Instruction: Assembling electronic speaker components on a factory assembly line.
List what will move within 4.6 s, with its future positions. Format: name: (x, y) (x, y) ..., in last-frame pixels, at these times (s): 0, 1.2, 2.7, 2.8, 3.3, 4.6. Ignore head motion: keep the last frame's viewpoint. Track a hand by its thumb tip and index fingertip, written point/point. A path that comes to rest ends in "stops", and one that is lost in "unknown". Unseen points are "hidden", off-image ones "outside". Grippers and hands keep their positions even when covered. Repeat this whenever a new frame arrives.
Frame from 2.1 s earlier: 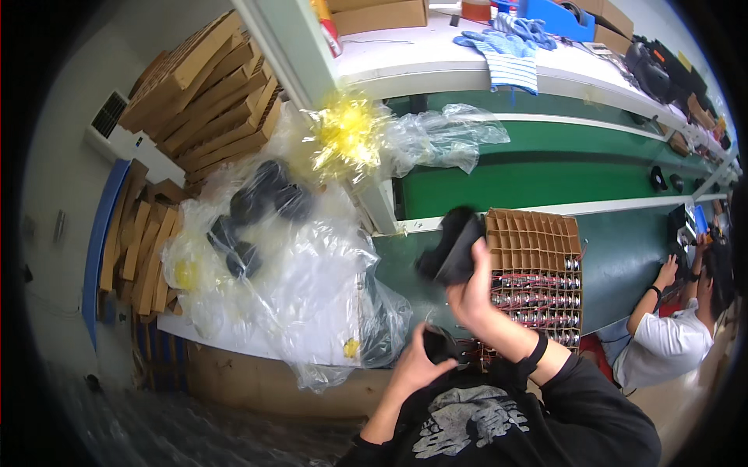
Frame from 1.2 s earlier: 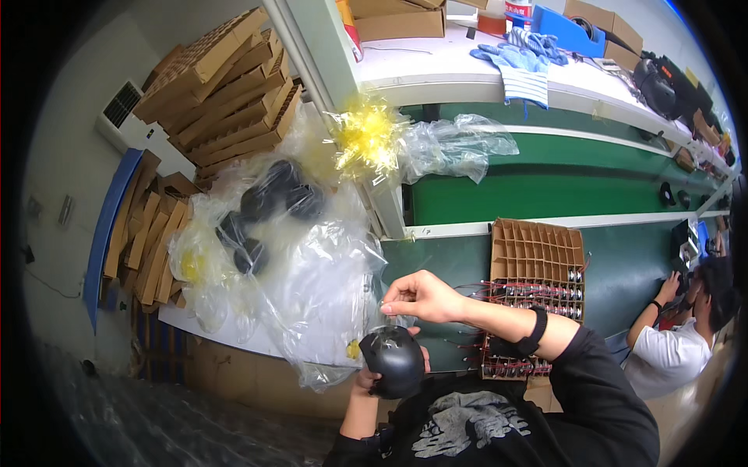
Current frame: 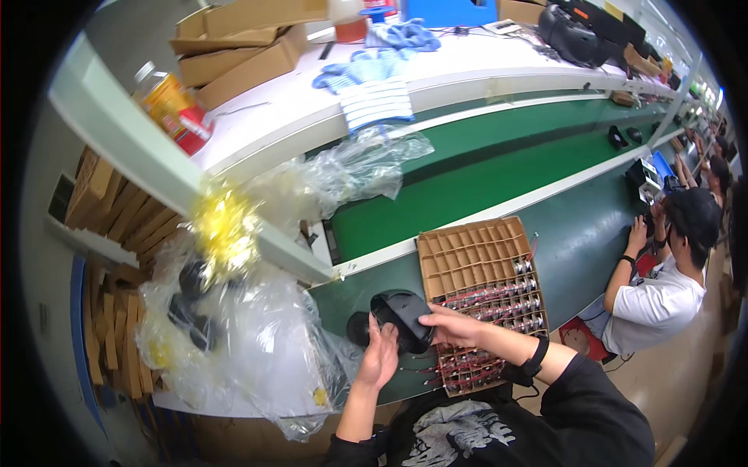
black speaker shell half with grille: (359, 328) (364, 336) (399, 414) (417, 419) (373, 414) (395, 403)
plain black speaker shell half: (403, 319) (554, 155) stops
speaker driver with red wires: (521, 265) hidden (426, 381) (413, 394) (470, 367) (394, 408)
left hand: (377, 327)/(384, 306) (355, 348)/(348, 326) (354, 421)/(378, 367) (364, 404)/(409, 376) (329, 404)/(387, 377) (358, 395)/(394, 367)
right hand: (423, 315)/(408, 308) (522, 268)/(519, 263) (443, 390)/(444, 369) (430, 399)/(437, 359) (496, 358)/(465, 341) (409, 425)/(393, 398)

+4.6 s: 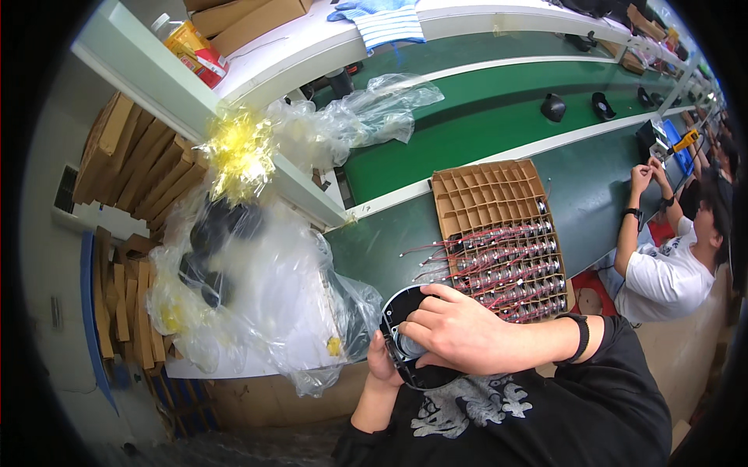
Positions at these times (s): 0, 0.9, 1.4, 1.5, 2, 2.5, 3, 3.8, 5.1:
black speaker shell half with grille: (411, 339) (503, 262) (600, 192) (598, 201) (596, 197) (596, 197) (596, 197) hidden hidden
speaker driver with red wires: (411, 342) (493, 267) (605, 194) hidden hidden hidden hidden hidden hidden
black speaker shell half with grille: (215, 290) (215, 290) (215, 290) (215, 290) (215, 290) (239, 305) (346, 333) (403, 314) (356, 338)
plain black speaker shell half: hidden hidden hidden hidden hidden (242, 306) (354, 339) (404, 350) (375, 367)
strip of clear yellowish tape: hidden hidden hidden hidden hidden hidden (353, 321) hidden (426, 314)
left hand: (372, 332)/(409, 303) (423, 274)/(451, 274) (323, 326)/(310, 317) (316, 317)/(299, 307) (244, 288)/(221, 292) (246, 306)/(234, 309) (331, 352)/(324, 335) (384, 310)/(389, 294) (342, 361)/(333, 314)
right hand: (428, 363)/(410, 330) (521, 244)/(518, 243) (607, 208)/(601, 208) (602, 214)/(595, 213) (606, 202)/(599, 199) (591, 217)/(587, 211) (374, 331)/(359, 296) (407, 347)/(403, 343) (361, 243)/(359, 263)

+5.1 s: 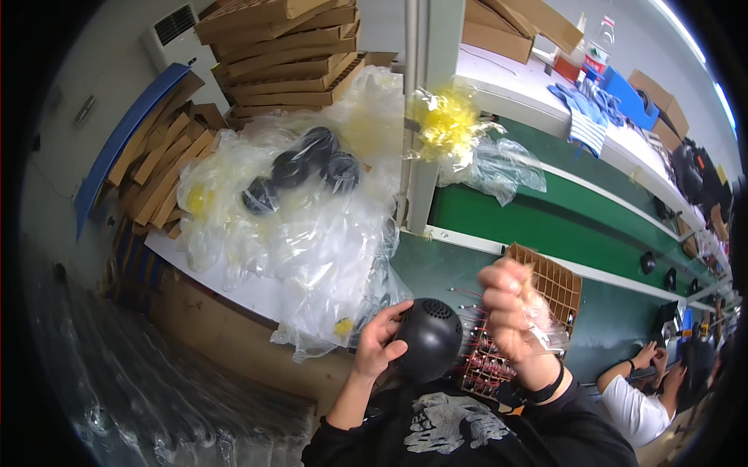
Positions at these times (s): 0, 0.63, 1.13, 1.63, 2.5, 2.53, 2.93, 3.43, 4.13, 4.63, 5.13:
black speaker shell half with grille: (429, 330) (393, 362) (443, 324) (459, 266) (423, 294) (423, 294) (423, 294) (423, 294) (423, 294) (428, 275) (435, 305)
plain black speaker shell half: (423, 364) (408, 414) (436, 369) (438, 355) (299, 328) (309, 328) (410, 314) (539, 257) (596, 190) stops
strip of clear yellowish tape: (542, 330) (439, 127) hidden hidden hidden hidden hidden hidden hidden hidden hidden
strip of clear yellowish tape: hidden hidden hidden hidden (489, 188) (480, 165) hidden hidden hidden hidden hidden
left hand: (405, 343)/(407, 299) (344, 369)/(369, 323) (369, 316)/(399, 317) (364, 330)/(373, 345) (261, 317)/(275, 298) (274, 315)/(287, 300) (342, 296)/(358, 305) (429, 284)/(446, 280) (415, 298)/(439, 286) (427, 302)/(426, 257) (417, 308)/(435, 286)
right hand: (524, 259)/(519, 272) (435, 158)/(454, 119) (458, 333)/(444, 292) (465, 254)/(473, 252) (497, 163)/(506, 168) (483, 158)/(495, 163) (456, 175)/(487, 161) (477, 314)/(490, 267) (572, 250)/(581, 246) (570, 327)/(572, 319) (569, 325)/(570, 321)

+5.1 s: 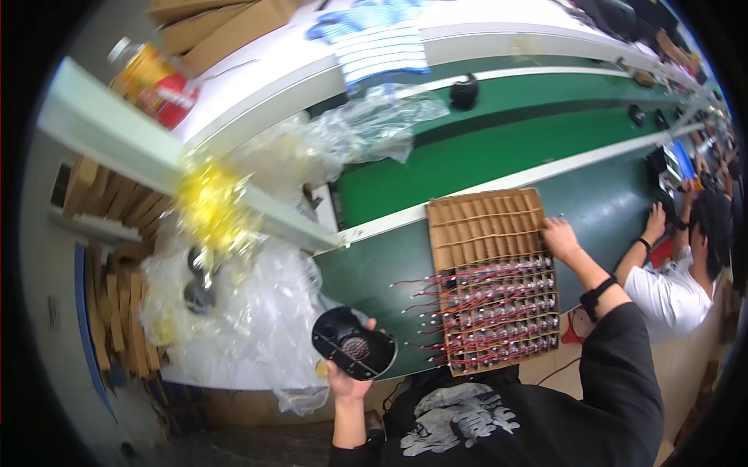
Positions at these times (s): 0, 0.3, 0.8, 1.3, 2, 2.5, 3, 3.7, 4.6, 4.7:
black speaker shell half with grille: (353, 343) (361, 359) (356, 378) (375, 393) (392, 411) (392, 409) (403, 427) (579, 225) (606, 233) (606, 233)
speaker driver with red wires: (549, 230) (554, 223) (456, 375) (389, 410) (390, 406) (395, 404) (408, 396) (585, 216) hidden hidden
left hand: (329, 364)/(348, 319) (350, 389)/(355, 330) (374, 408)/(320, 345) (317, 392)/(338, 340) (351, 370)/(397, 356) (355, 370)/(403, 359) (376, 359)/(430, 356) (306, 362)/(303, 358) (282, 282)/(269, 274) (269, 268)/(257, 262)
right hand: (548, 241)/(547, 236) (558, 234)/(563, 224) (482, 370)/(436, 337) (401, 419)/(387, 387) (407, 413)/(395, 390) (408, 415)/(393, 387) (430, 370)/(423, 342) (596, 228)/(591, 229) (610, 279)/(607, 281) (604, 268)/(602, 270)

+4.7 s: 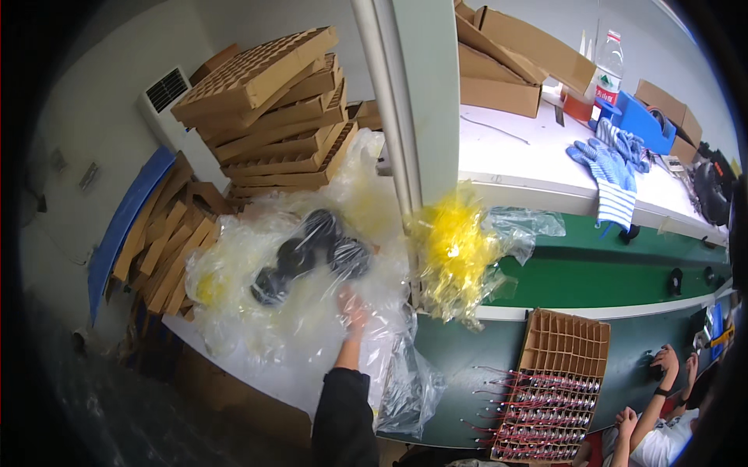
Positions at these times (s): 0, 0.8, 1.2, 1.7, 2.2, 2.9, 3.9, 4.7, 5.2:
black speaker shell half with grille: (348, 258) (380, 344) (471, 414) (532, 461) outside (529, 454) (468, 438) outside outside
plain black speaker shell half: hidden (379, 344) (462, 412) (517, 438) (528, 450) (515, 437) (466, 429) (400, 454) (466, 463)
strip of clear yellowish tape: hidden hidden (457, 384) (500, 437) (516, 436) (502, 432) (483, 423) (479, 238) hidden
left hand: (368, 297)/(358, 286) (381, 339)/(373, 327) (429, 425)/(424, 397) outside/(449, 447) (449, 464)/(458, 434) (484, 416)/(484, 390) (445, 410)/(443, 385) (400, 458)/(388, 421) (419, 440)/(451, 410)
right hand: (629, 412)/(627, 413) (624, 401)/(624, 398) (490, 434)/(497, 405) (508, 448)/(511, 427) (524, 459)/(524, 450) (494, 457)/(495, 454) (501, 415)/(501, 419) (502, 217)/(486, 208) outside/(453, 420)

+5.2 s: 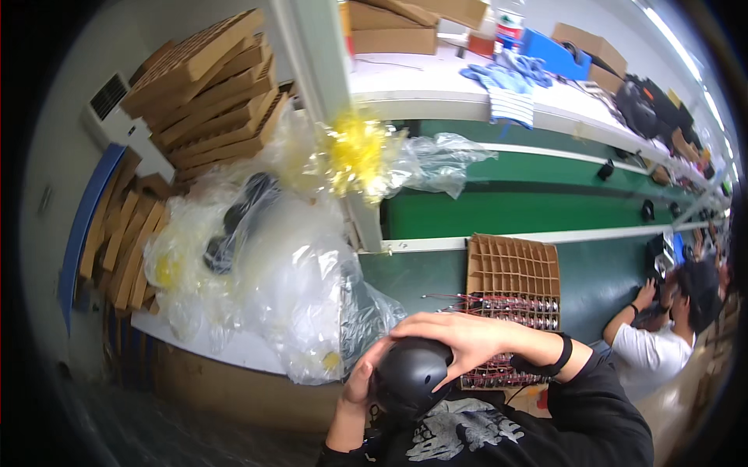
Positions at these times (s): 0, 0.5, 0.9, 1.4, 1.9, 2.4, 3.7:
black speaker shell half with grille: (403, 388) (441, 319) (432, 318) (396, 323) (274, 353) (335, 357) (402, 369)
plain black speaker shell half: (415, 364) (492, 275) (528, 216) (544, 200) stops
strip of clear yellowish tape: hidden hidden hidden (442, 293) (429, 197) hidden hidden
left hand: (368, 360)/(396, 330) (403, 297)/(410, 313) (395, 301)/(410, 302) (366, 309)/(384, 302) (250, 358)/(263, 337) (278, 362)/(297, 372) (384, 354)/(405, 352)
right hand: (439, 386)/(395, 331) (498, 262)/(483, 270) (540, 205)/(530, 214) (486, 262)/(470, 246) (464, 175)/(472, 173) (429, 184)/(446, 160) (489, 303)/(489, 302)

